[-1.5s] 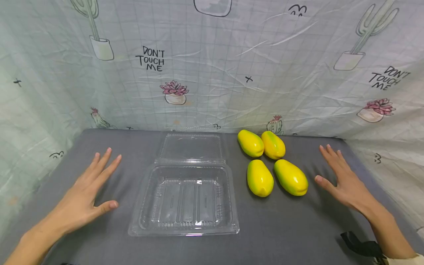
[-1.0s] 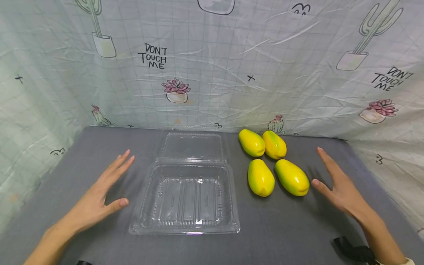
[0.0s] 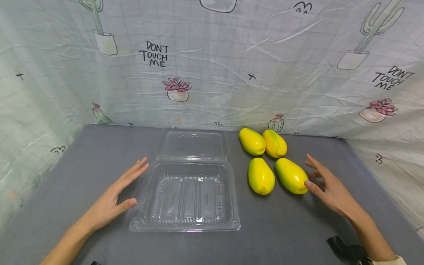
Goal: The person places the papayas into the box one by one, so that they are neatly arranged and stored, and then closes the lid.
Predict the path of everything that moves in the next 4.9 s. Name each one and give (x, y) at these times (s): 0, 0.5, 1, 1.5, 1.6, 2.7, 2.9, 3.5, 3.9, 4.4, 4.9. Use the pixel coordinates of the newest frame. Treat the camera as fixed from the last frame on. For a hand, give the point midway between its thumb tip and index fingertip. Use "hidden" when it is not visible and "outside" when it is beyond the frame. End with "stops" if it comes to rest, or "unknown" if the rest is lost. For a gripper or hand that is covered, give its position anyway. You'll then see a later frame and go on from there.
yellow-green papaya: (292, 176) (292, 176) (292, 176) (292, 175) (292, 175) (301, 166) (302, 161) (289, 149) (277, 145) (257, 146) (233, 150)
left hand: (140, 184) (147, 197) (147, 202) (147, 202) (147, 202) (143, 204) stops
right hand: (304, 170) (301, 171) (297, 173) (295, 173) (294, 173) (306, 166) (307, 163) (294, 152) (282, 148) (263, 150) (238, 156)

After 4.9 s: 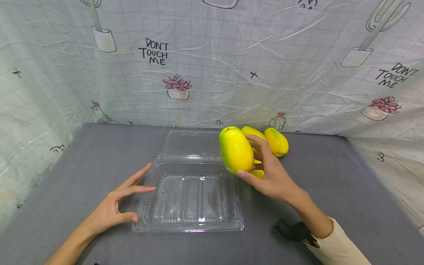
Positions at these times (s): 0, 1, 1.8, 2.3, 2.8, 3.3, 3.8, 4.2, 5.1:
yellow-green papaya: (236, 150) (197, 160) (183, 164) (176, 170) (174, 175) stops
right hand: (241, 155) (202, 166) (186, 169) (179, 174) (176, 178) (173, 181) (174, 178) (174, 177) (177, 176)

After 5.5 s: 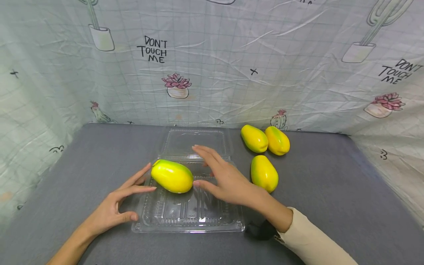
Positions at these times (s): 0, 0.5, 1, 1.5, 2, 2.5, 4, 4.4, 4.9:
right hand: (191, 166) (235, 153) (254, 152) (260, 151) (269, 148) (271, 157) (261, 168) (261, 168) (262, 172)

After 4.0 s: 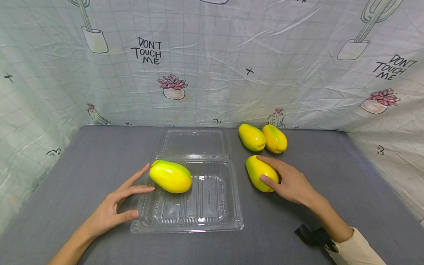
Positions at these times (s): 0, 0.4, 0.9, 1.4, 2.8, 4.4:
yellow-green papaya: (262, 174) (262, 175) (264, 177) (264, 178) (258, 161) (221, 155)
right hand: (258, 168) (259, 167) (260, 171) (260, 174) (259, 160) (221, 156)

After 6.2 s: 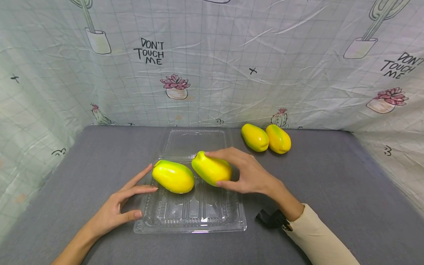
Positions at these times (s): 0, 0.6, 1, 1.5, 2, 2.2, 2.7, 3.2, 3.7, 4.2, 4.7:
yellow-green papaya: (211, 169) (210, 173) stops
right hand: (210, 170) (207, 175) (207, 176) (206, 177) (206, 176) (206, 177) (207, 178) (208, 178) (209, 178) (211, 169) (229, 153)

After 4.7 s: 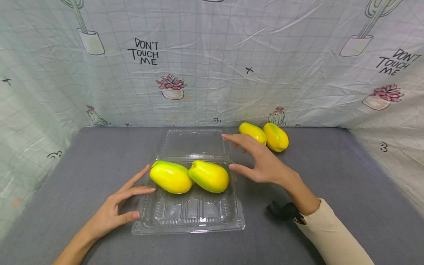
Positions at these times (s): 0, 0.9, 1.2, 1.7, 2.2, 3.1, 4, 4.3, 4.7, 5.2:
right hand: (226, 154) (260, 132) (268, 129) (273, 128) (278, 124) (276, 129) (277, 131) stops

